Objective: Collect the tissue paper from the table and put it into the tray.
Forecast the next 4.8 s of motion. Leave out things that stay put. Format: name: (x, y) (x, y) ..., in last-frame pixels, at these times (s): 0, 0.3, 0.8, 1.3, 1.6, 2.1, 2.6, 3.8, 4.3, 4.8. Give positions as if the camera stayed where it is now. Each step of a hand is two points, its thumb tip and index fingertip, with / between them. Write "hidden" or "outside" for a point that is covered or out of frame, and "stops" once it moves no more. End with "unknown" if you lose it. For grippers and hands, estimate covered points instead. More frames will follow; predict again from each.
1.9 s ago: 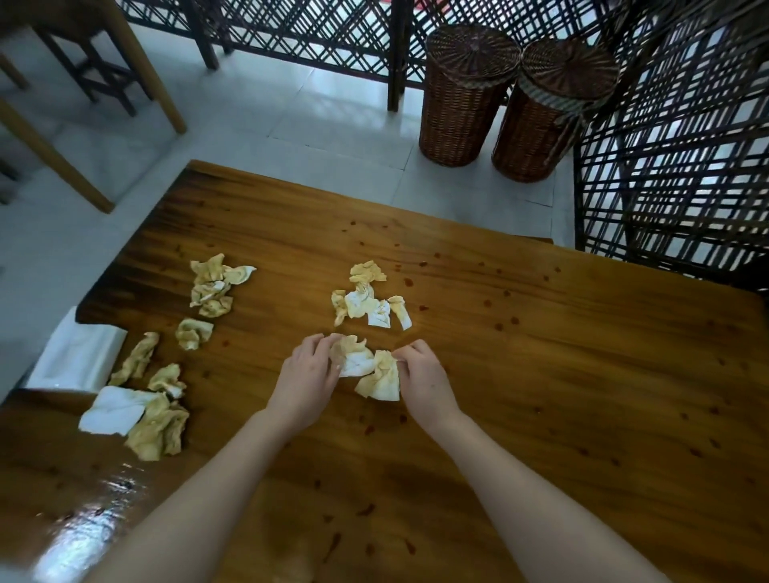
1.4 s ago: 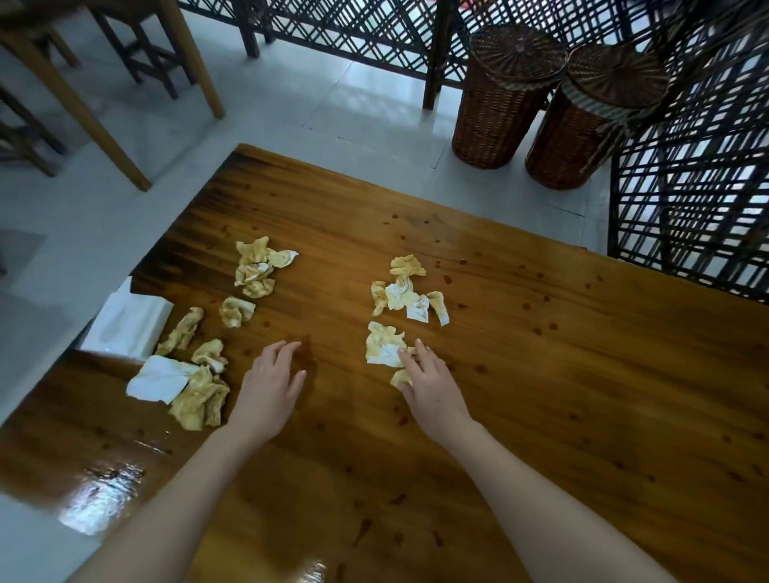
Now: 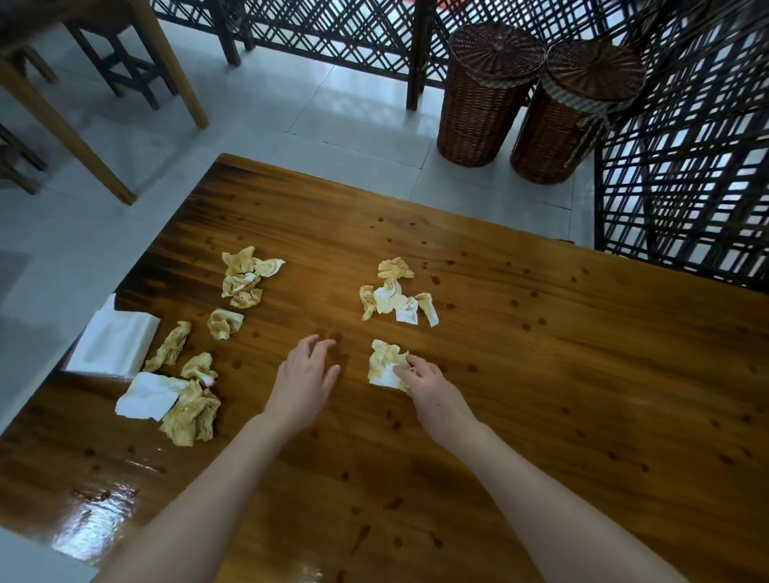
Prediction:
crumpled yellow and white tissues: (389, 365) (382, 362) (378, 361) (381, 362) (409, 336) (499, 347) (510, 355) (523, 386) (676, 502) outside
bunch of stained tissue scraps: (400, 293) (400, 293) (400, 293) (400, 293) (400, 293) (400, 293) (402, 293) (423, 320) (542, 403) outside
left hand: (337, 361)/(331, 335) (326, 364)/(320, 338) (305, 375)/(300, 350) (299, 375)/(294, 352) (336, 361)/(328, 329) (428, 326)/(405, 266) (430, 313)/(415, 275) (421, 317)/(427, 310) (534, 402)/(546, 394) outside
right hand: (422, 397)/(395, 358) (415, 395)/(384, 346) (409, 377)/(379, 343) (408, 369)/(384, 350) (436, 355)/(414, 328) (512, 370)/(505, 340) (524, 372)/(515, 345) (538, 404)/(528, 377) (693, 538)/(686, 490) outside

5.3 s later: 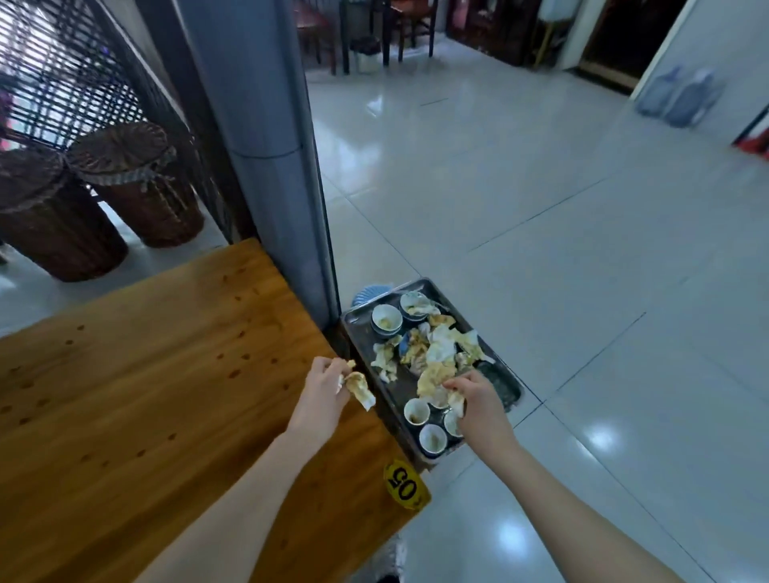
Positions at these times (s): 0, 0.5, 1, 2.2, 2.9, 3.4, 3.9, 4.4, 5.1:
crumpled yellow and white tissues: (440, 386) (464, 322) (450, 314) (432, 313) hidden hidden hidden hidden hidden
bunch of stained tissue scraps: (356, 386) (406, 337) (426, 325) (408, 325) hidden hidden hidden hidden hidden
left hand: (348, 386)/(354, 376) (400, 342)/(404, 331) (421, 327)/(420, 322) (399, 335)/(379, 312) (248, 490)/(214, 460) outside outside outside outside
right hand: (470, 412)/(445, 383) (479, 347)/(466, 330) (484, 345)/(460, 319) (448, 314)/(430, 297) (329, 422)/(301, 403) outside outside outside outside

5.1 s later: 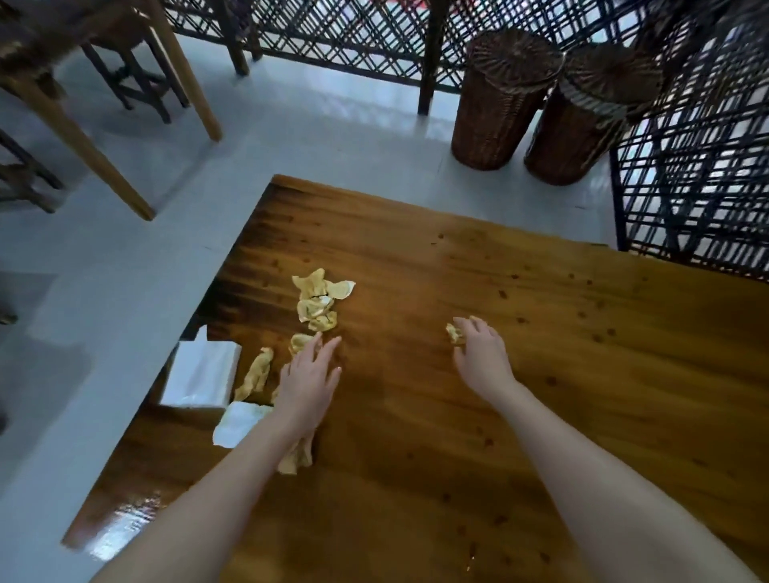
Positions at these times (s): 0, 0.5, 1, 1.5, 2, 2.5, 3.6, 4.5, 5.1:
small crumpled yellow tissue: (455, 333) (443, 354) (358, 406) (300, 421) hidden hidden hidden hidden hidden
large yellow tissue wad: (297, 454) (297, 454) (297, 454) (281, 444) (284, 428) (330, 433) (348, 445) (352, 446) (357, 461)
white tissue with yellow scraps: (239, 423) (239, 423) (239, 423) (239, 423) (239, 423) (262, 430) (274, 415) (297, 407) (296, 413)
left hand: (338, 362)/(335, 334) (328, 354)/(329, 329) (258, 438)/(252, 404) (198, 453)/(194, 415) (197, 431)/(202, 397) (252, 432)/(259, 383) (265, 424)/(279, 391) (254, 431)/(296, 403) (264, 435)/(300, 406)
right hand: (462, 343)/(459, 313) (449, 362)/(442, 351) (364, 418)/(352, 404) (302, 442)/(288, 424) (286, 451)/(274, 413) (327, 446)/(322, 417) (343, 460)/(338, 435) (350, 456)/(343, 432) (363, 478)/(350, 449)

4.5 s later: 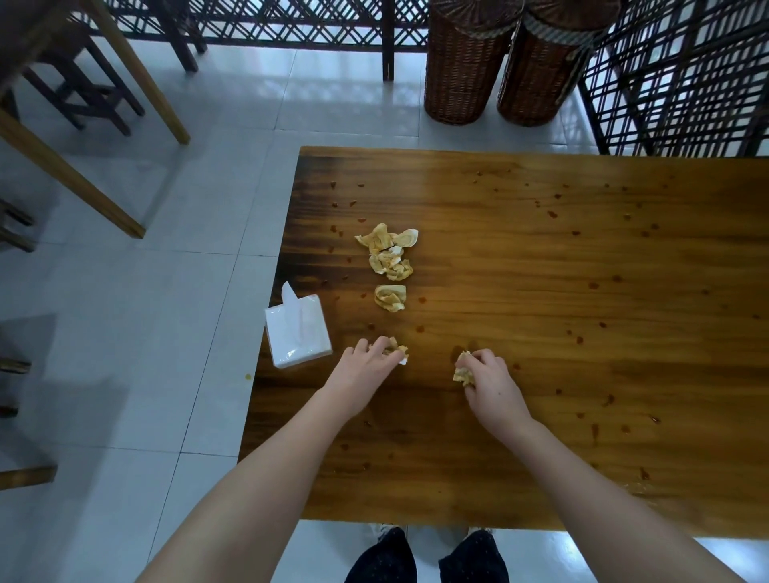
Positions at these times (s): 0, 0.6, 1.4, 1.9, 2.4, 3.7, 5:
large yellow tissue wad: (464, 371) (472, 385) (696, 422) outside outside outside hidden
white tissue with yellow scraps: (398, 353) (400, 358) (606, 386) outside outside outside hidden
left hand: (367, 382)/(401, 347) (379, 383)/(407, 348) (565, 397)/(629, 365) outside outside outside outside
right hand: (470, 377)/(455, 360) (488, 393)/(465, 374) (708, 437)/(700, 384) outside outside outside outside

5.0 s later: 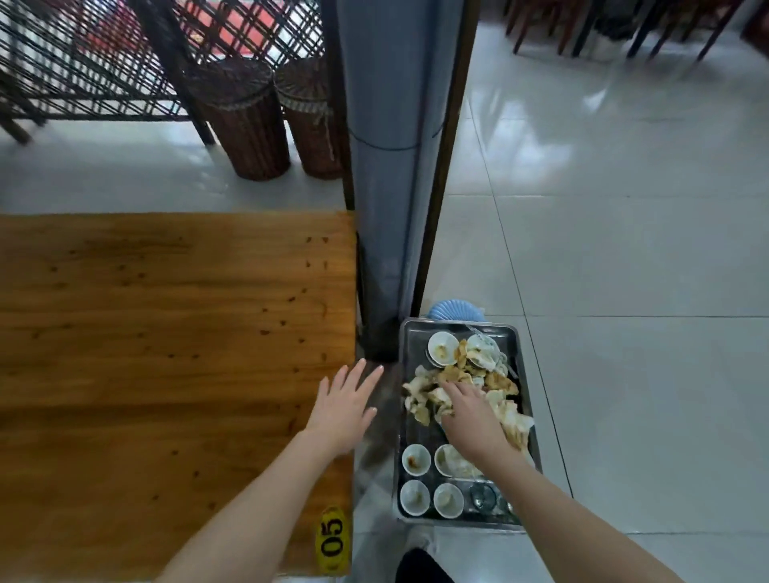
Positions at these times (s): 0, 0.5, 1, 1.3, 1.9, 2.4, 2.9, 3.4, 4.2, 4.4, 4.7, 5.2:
left hand: (375, 401)/(379, 360) (161, 482)/(162, 430) outside outside outside outside outside outside outside outside outside outside
right hand: (450, 410)/(440, 372) (281, 454)/(274, 411) (87, 497)/(54, 459) outside outside outside outside outside outside outside outside outside

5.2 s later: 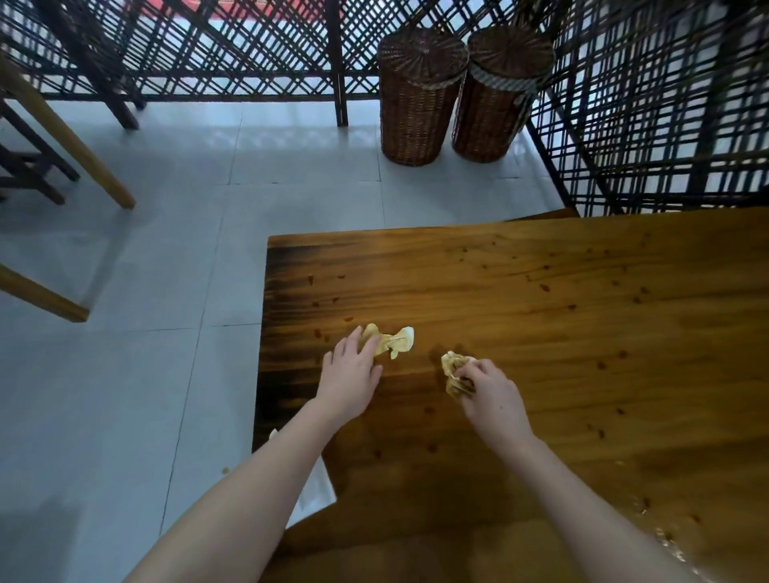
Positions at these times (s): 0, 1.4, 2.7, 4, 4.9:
bunch of crumpled yellow tissues: (457, 374) outside outside outside outside
yellow tissue with white tip: (388, 340) (635, 460) outside outside hidden
left hand: (380, 361)/(378, 329) (632, 477)/(657, 465) outside outside outside
right hand: (461, 391)/(453, 368) outside outside outside outside

